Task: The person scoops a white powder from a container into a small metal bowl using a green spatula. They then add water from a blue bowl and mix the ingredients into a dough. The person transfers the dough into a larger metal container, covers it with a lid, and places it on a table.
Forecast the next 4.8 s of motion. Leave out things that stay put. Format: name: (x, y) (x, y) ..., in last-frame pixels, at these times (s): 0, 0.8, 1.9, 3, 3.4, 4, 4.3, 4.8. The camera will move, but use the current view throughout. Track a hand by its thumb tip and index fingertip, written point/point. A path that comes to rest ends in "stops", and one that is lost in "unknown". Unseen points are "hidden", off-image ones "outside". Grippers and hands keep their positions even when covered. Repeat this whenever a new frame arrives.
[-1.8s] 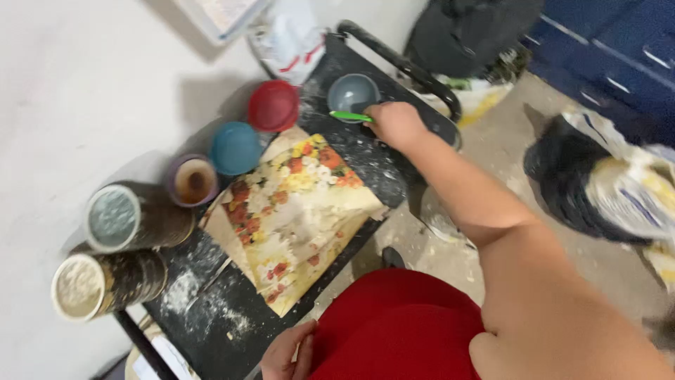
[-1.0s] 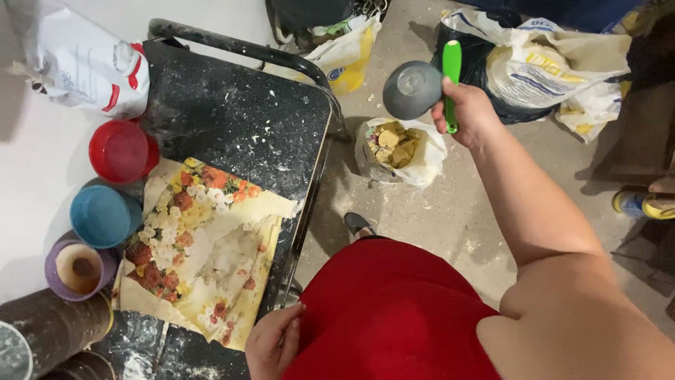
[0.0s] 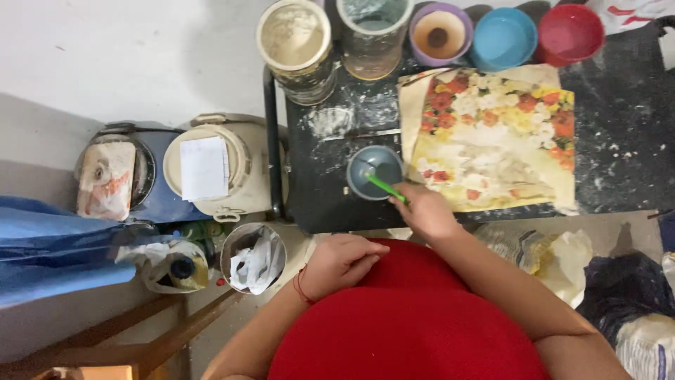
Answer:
small gray bowl: (376, 172) (369, 159) stops
green-handled spatula: (383, 186) (573, 288) (419, 189) (354, 181) (375, 164) (388, 161) (339, 169) (349, 188)
dark white-rimmed canister of powder: (298, 51) (298, 51) (312, 166) (321, 168) (323, 163) (319, 163) (323, 171) (322, 173)
left hand: (378, 257)/(386, 252) (344, 218)/(355, 220) (298, 208)/(277, 184) (330, 209)/(319, 188) (335, 203)/(322, 183) (331, 201)/(316, 181) (340, 215)/(327, 195) (344, 215)/(332, 199)
right hand: (392, 199)/(392, 189) (563, 334)/(559, 328) (448, 206)/(461, 199) (374, 173)/(369, 171) (409, 159)/(404, 155) (409, 195)/(404, 182) (349, 181)/(343, 171) (360, 180)/(356, 178)

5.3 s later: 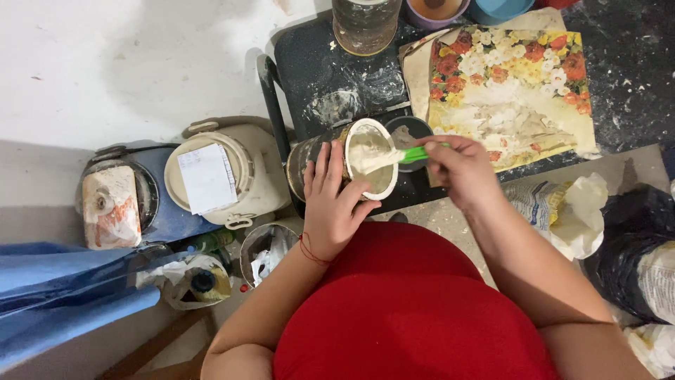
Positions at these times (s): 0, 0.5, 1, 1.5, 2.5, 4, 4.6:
green-handled spatula: (402, 156) (416, 143) (367, 163) (379, 178) (429, 144) (375, 183) (395, 162)
left hand: (381, 200)/(365, 186) (366, 193)/(346, 179) (381, 211)/(365, 197) (385, 208)/(370, 193) (369, 191)/(349, 176) (381, 210)/(365, 193) (385, 201)/(366, 184)
right hand: (428, 145)/(422, 140) (438, 165)/(434, 151) (378, 172)/(371, 165) (392, 170)/(387, 166) (450, 152)/(446, 137) (378, 183)/(375, 177) (417, 152)/(413, 147)

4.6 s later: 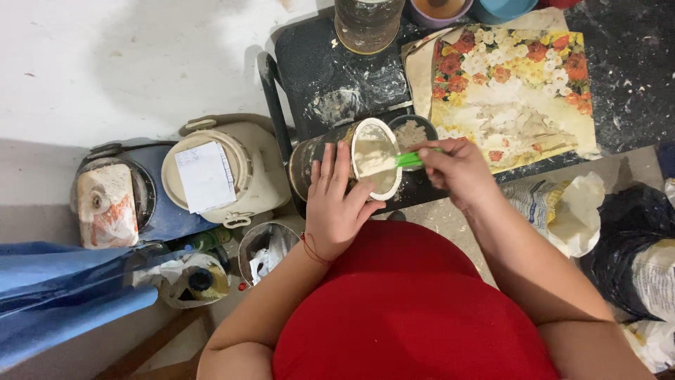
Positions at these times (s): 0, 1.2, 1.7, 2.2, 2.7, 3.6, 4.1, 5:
small gray bowl: (412, 137) (412, 137) (412, 137) (412, 137) (412, 137) (412, 137) (412, 137) (382, 248)
green-handled spatula: (399, 161) (455, 134) (404, 153) (383, 171) (441, 136) (441, 149) (437, 149) (411, 250)
dark white-rimmed canister of powder: (348, 163) (342, 158) (344, 162) (348, 166) (346, 159) (302, 64) (297, 55) (297, 55)
left hand: (389, 201)/(370, 184) (373, 195)/(351, 178) (375, 201)/(355, 185) (386, 207)/(370, 190) (380, 197)/(360, 180) (317, 84)/(295, 79) (380, 138)/(373, 119) (363, 253)/(367, 248)
right hand: (421, 152)/(416, 146) (473, 140)/(468, 130) (427, 156)/(420, 145) (399, 164)/(392, 159) (479, 129)/(470, 122) (466, 153)/(468, 128) (475, 139)/(445, 137) (408, 143)/(393, 145)

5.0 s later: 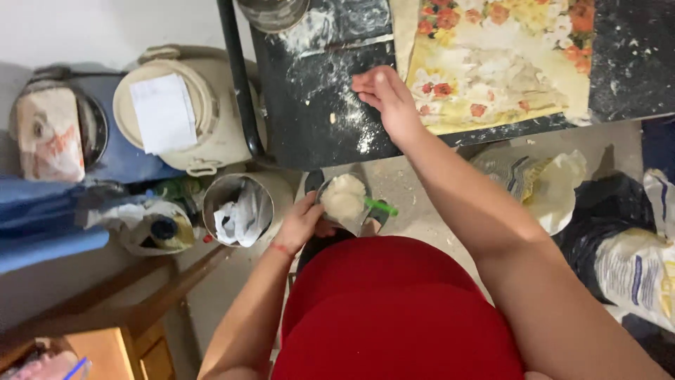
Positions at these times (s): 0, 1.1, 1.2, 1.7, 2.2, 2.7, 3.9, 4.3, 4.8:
small gray bowl: (344, 199) (365, 103) (367, 96) (369, 96) (369, 96) (369, 96) (375, 96) (406, 96) (409, 91)
green-handled spatula: (376, 205) (400, 118) (401, 114) (397, 120) (397, 120) (397, 120) (397, 128) (418, 132) (423, 126)
floral paper sheets: (496, 58) (496, 58) (496, 58) (496, 58) (496, 58) (488, 48) (570, 53) stops
blue plastic bowl: outside outside outside outside outside outside outside outside (489, 56)
left hand: (324, 204)/(330, 200) (337, 109)/(340, 95) (338, 97)/(340, 86) (329, 106)/(328, 87) (351, 157)/(349, 144) (348, 145)/(351, 138) (354, 114)/(343, 87) (375, 104)/(375, 75) (357, 135)/(361, 106)
right hand: (381, 74)/(366, 79) (507, 185)/(511, 177) (517, 183)/(522, 178) (526, 45)/(533, 31) outside (586, 23)/(603, 11) outside outside (486, 110)/(502, 88)

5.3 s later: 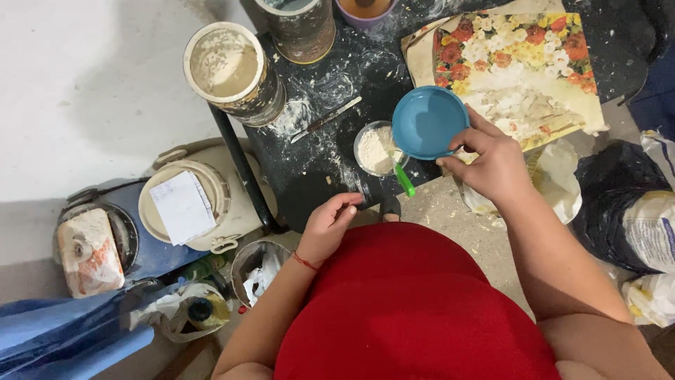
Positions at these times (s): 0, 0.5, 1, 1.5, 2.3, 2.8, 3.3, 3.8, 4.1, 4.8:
green-handled spatula: (402, 175) (402, 175) (402, 175) (402, 175) (402, 175) (405, 172) (412, 167) (411, 161) (410, 146) (404, 148)
blue plastic bowl: (430, 123) (424, 123) (425, 121) (450, 5) (426, 2) stops
left hand: (355, 209)/(361, 196) (348, 213)/(357, 202) (349, 211)/(356, 200) (347, 211)/(351, 197) (362, 198)/(363, 189) (370, 192)/(376, 180) (357, 181)/(360, 155) (367, 176)/(357, 132) (383, 184)/(362, 126) (390, 176)/(364, 122)
right hand: (444, 159)/(451, 144) (440, 157)/(445, 144) (440, 153)/(446, 140) (452, 46)/(468, 36) (449, 73)/(443, 61) (395, 186)/(393, 152) (408, 172)/(403, 159) (410, 166)/(406, 147) (409, 152)/(400, 140) (393, 157)/(390, 148)

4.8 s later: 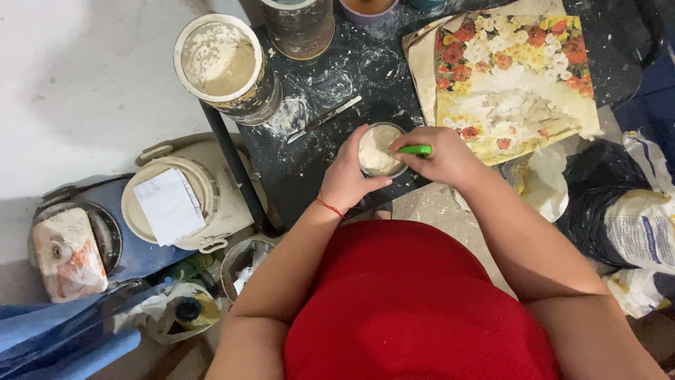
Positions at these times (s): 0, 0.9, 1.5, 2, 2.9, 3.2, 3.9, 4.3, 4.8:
green-handled spatula: (407, 151) (406, 157) (400, 155) (406, 163) (417, 156) (395, 158) (406, 139) (394, 157) (413, 153)
right hand: (396, 160)/(393, 150) (396, 163)/(393, 157) (389, 162)/(386, 156) (395, 170)/(391, 162) (403, 164)/(398, 157) (384, 168)/(380, 161) (395, 151)/(391, 144) (386, 163)/(381, 159) (405, 159)/(400, 148)

